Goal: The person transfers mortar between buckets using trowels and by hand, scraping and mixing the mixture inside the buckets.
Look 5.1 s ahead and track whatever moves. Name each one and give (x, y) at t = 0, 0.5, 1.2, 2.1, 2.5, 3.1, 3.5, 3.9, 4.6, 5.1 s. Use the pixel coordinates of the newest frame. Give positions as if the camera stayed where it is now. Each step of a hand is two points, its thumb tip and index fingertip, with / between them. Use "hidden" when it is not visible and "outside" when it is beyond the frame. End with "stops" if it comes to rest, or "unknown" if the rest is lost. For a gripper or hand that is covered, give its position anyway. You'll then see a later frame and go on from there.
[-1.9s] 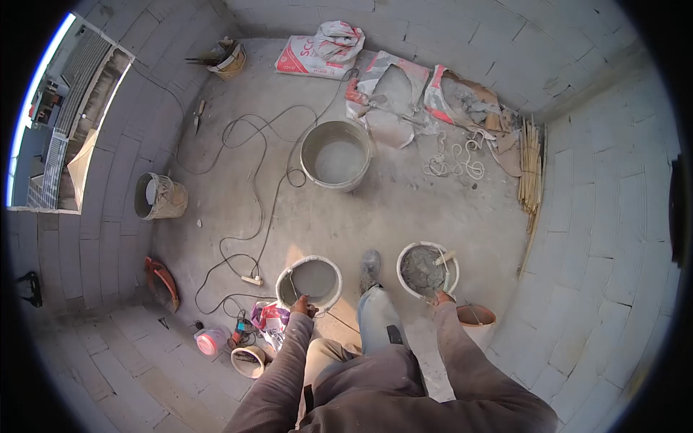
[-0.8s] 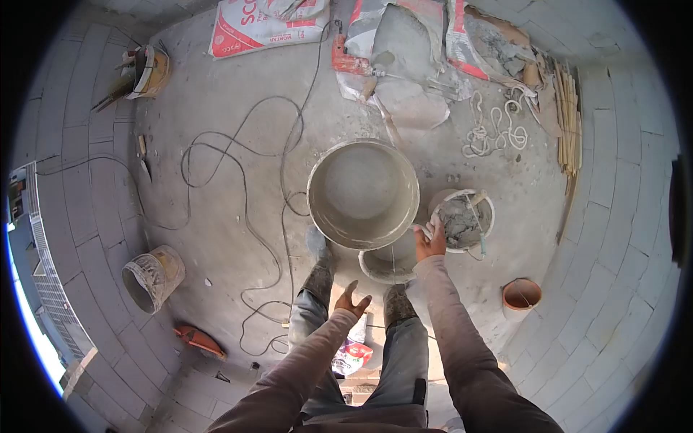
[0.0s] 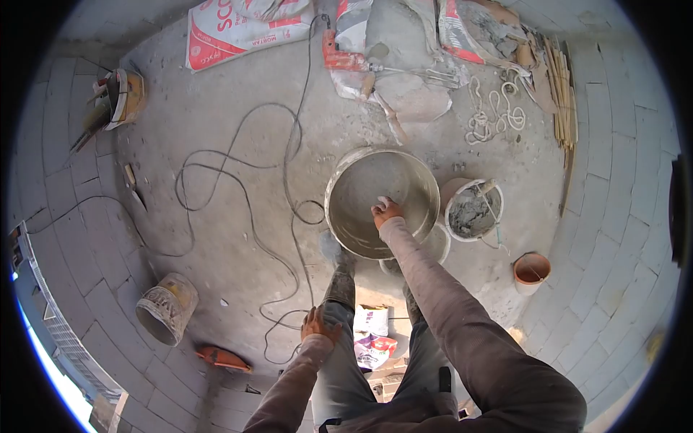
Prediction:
round-tipped trowel with wooden handle: (374, 67) (374, 67) (374, 67) (381, 56) (390, 103) (405, 223) (400, 192) (371, 195) (389, 207) (392, 189)
left hand: (340, 324)/(320, 305) (324, 316)/(297, 288) (271, 149)/(265, 120) (269, 140)/(266, 113) (273, 156)/(271, 125) (276, 192)/(275, 160) unknown
right hand: (376, 208)/(379, 198) (416, 221)/(414, 217) (353, 62)/(355, 67) (373, 76)/(384, 78) (390, 69)/(394, 72) (393, 242)/(384, 251) (384, 193)/(387, 195) (351, 204)/(352, 203) (372, 212)/(371, 212) (393, 205)/(383, 204)

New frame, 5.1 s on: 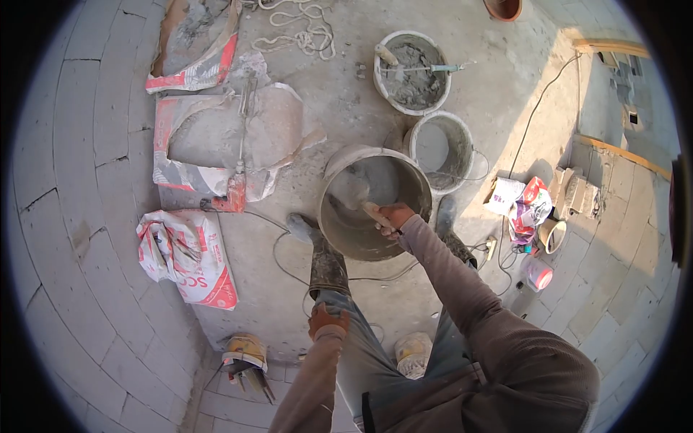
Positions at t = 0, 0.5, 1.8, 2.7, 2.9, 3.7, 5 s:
round-tipped trowel with wooden handle: (362, 202) (391, 221) (409, 224) (421, 228) (442, 234) (517, 219) (503, 187)
square-bladed trowel with wooden handle: (391, 60) (391, 60) (391, 60) (425, 72) (412, 105) (476, 185) (460, 177)
left hand: (344, 312)/(322, 304) (349, 310)/(325, 302) (432, 136)/(430, 125) (417, 77)/(404, 76) (391, 125)/(389, 139) (477, 225)/(463, 222) (475, 208)/(460, 204)
right hand: (376, 213)/(373, 218) (407, 249)/(413, 237) (419, 261)/(420, 261) (437, 274)/(438, 265) (453, 277)/(454, 271) (520, 255)/(513, 262) (505, 231)/(511, 221)

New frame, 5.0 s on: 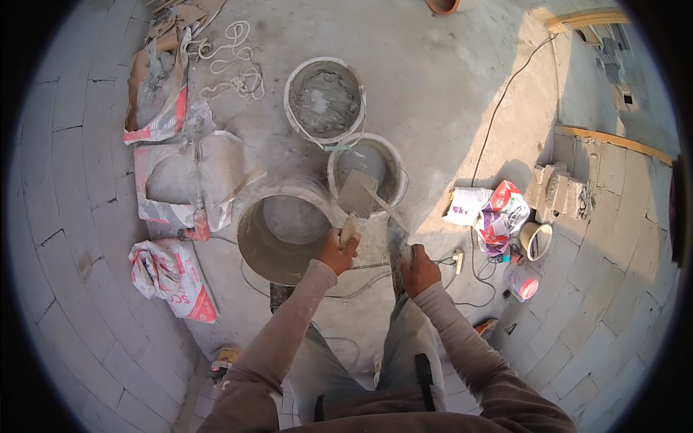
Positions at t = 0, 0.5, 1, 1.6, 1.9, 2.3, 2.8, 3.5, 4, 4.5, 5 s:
round-tipped trowel with wooden handle: (392, 214) (371, 197) (371, 194) (369, 197) (386, 184) (371, 193) (399, 186) (382, 222) (399, 195) (357, 209) (366, 207)
square-bladed trowel with wooden handle: (354, 206) (357, 203) (362, 194) (346, 194) (350, 199) (354, 204) (363, 205) (357, 201) (356, 202) (346, 187) (352, 194)
left hand: (358, 240)/(348, 235) (351, 226)/(352, 233) (353, 225)/(354, 230) (343, 222)/(347, 225) (342, 228)/(347, 229) (349, 228)/(352, 234) (350, 239)/(353, 242) (338, 232)/(344, 239) (336, 234)/(340, 243) (325, 220)/(328, 230) (331, 231)/(334, 239)
right hand: (403, 261)/(414, 249) (379, 234)/(388, 226) (381, 234)/(389, 225) (382, 234)/(390, 224) (391, 227)/(401, 220) (382, 229)/(390, 220) (402, 219)/(412, 214) (386, 262)/(396, 250) (395, 229)/(403, 223) (368, 247)/(376, 229) (383, 236)/(392, 229)

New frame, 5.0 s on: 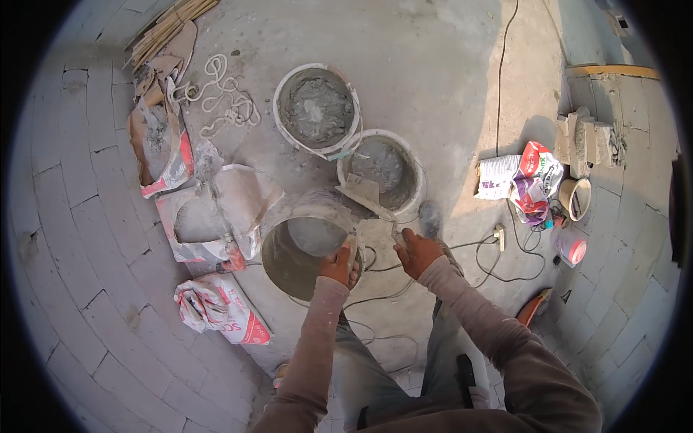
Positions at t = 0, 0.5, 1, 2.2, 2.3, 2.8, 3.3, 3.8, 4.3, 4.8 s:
round-tipped trowel with wooden handle: (379, 212) (402, 196) (400, 213) (392, 155) (388, 155) (386, 182) (388, 184) (390, 180) (390, 169) (391, 184)
square-bladed trowel with wooden handle: (360, 204) (377, 238) (367, 218) (352, 219) (354, 219) (314, 249) (307, 283) (318, 243) (318, 244) (253, 299)
left hand: (345, 246)/(353, 253) (353, 275)/(343, 262) (350, 248)/(340, 241) (343, 255)/(341, 248) (344, 256)/(343, 247) (309, 303)/(306, 287) (310, 327)/(297, 308) (326, 278)/(318, 253) (319, 271)/(315, 264) (242, 343)/(245, 332)
right hand: (403, 239)/(412, 229) (429, 209)/(413, 219) (428, 229)/(416, 242) (390, 184)/(396, 180) (385, 184)/(388, 180) (403, 215)/(405, 196) (409, 215)/(413, 202) (407, 207)/(414, 199) (408, 197)/(417, 191) (410, 214)/(418, 205)

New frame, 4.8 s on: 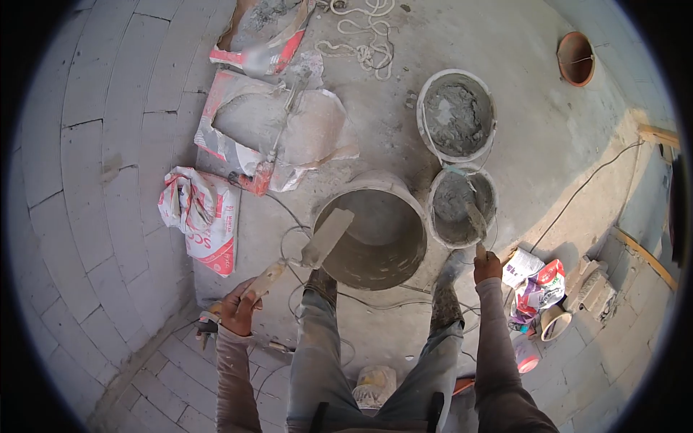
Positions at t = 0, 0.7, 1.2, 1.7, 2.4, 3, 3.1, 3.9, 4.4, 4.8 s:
white-pink bucket with wire handle and a little mortar: (462, 205) (462, 205) (462, 205) (462, 205) (476, 218) (551, 234) (531, 213) (480, 146) (471, 83) (473, 106)
round-tipped trowel with wooden handle: (476, 224) (479, 213) (484, 208) (452, 206) (495, 230) (567, 236) (563, 218) (496, 114) (483, 100) (495, 88)
square-bladed trowel with wooden handle: (309, 251) (302, 156) stops
left hand: (256, 290)/(263, 278) (294, 196)/(289, 190) (294, 190)/(283, 181) (440, 275)/(429, 268) (456, 254)/(450, 256) (517, 283)/(510, 288) (503, 264)/(496, 268) (494, 196)/(483, 207) (494, 104)/(455, 122) (478, 87)/(445, 90)
right hand: (476, 259)/(484, 255) (475, 242)/(480, 242) (482, 230)/(487, 231) (463, 228)/(466, 215) (500, 265)/(503, 251) (579, 290)/(584, 259) (578, 273)/(582, 240) (553, 138)/(534, 133) (515, 116)/(501, 108) (511, 103)/(495, 95)

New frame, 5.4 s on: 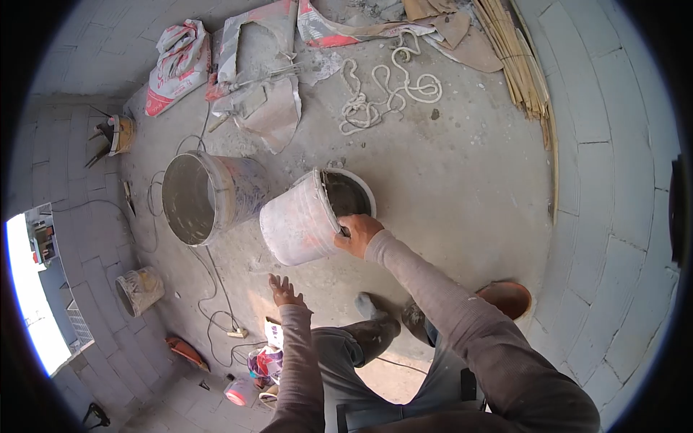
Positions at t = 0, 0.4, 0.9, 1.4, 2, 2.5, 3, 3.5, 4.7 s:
white-pink bucket with wire handle and a little mortar: (305, 220) (302, 237) (309, 242) (318, 237) (312, 241) (310, 253) (327, 267) (283, 252) (271, 251)
round-tipped trowel with wooden handle: hidden hidden hidden hidden hidden hidden (319, 248) (312, 217) (321, 208)
left hand: (270, 272)/(274, 272) (266, 249)/(276, 235) (272, 247)/(277, 239) (274, 244)/(280, 228) (267, 246)/(271, 231) (291, 269)/(270, 255) (314, 266)/(285, 258) (268, 245)/(240, 225) (280, 243)/(252, 225)
right hand: (336, 237)/(342, 227) (335, 233)/(338, 222) (344, 242)/(345, 230) (364, 237)/(362, 229) (357, 252)/(355, 242) (323, 264)/(327, 252) (315, 278)/(322, 253) (355, 235)/(348, 214) (337, 219)/(344, 203)

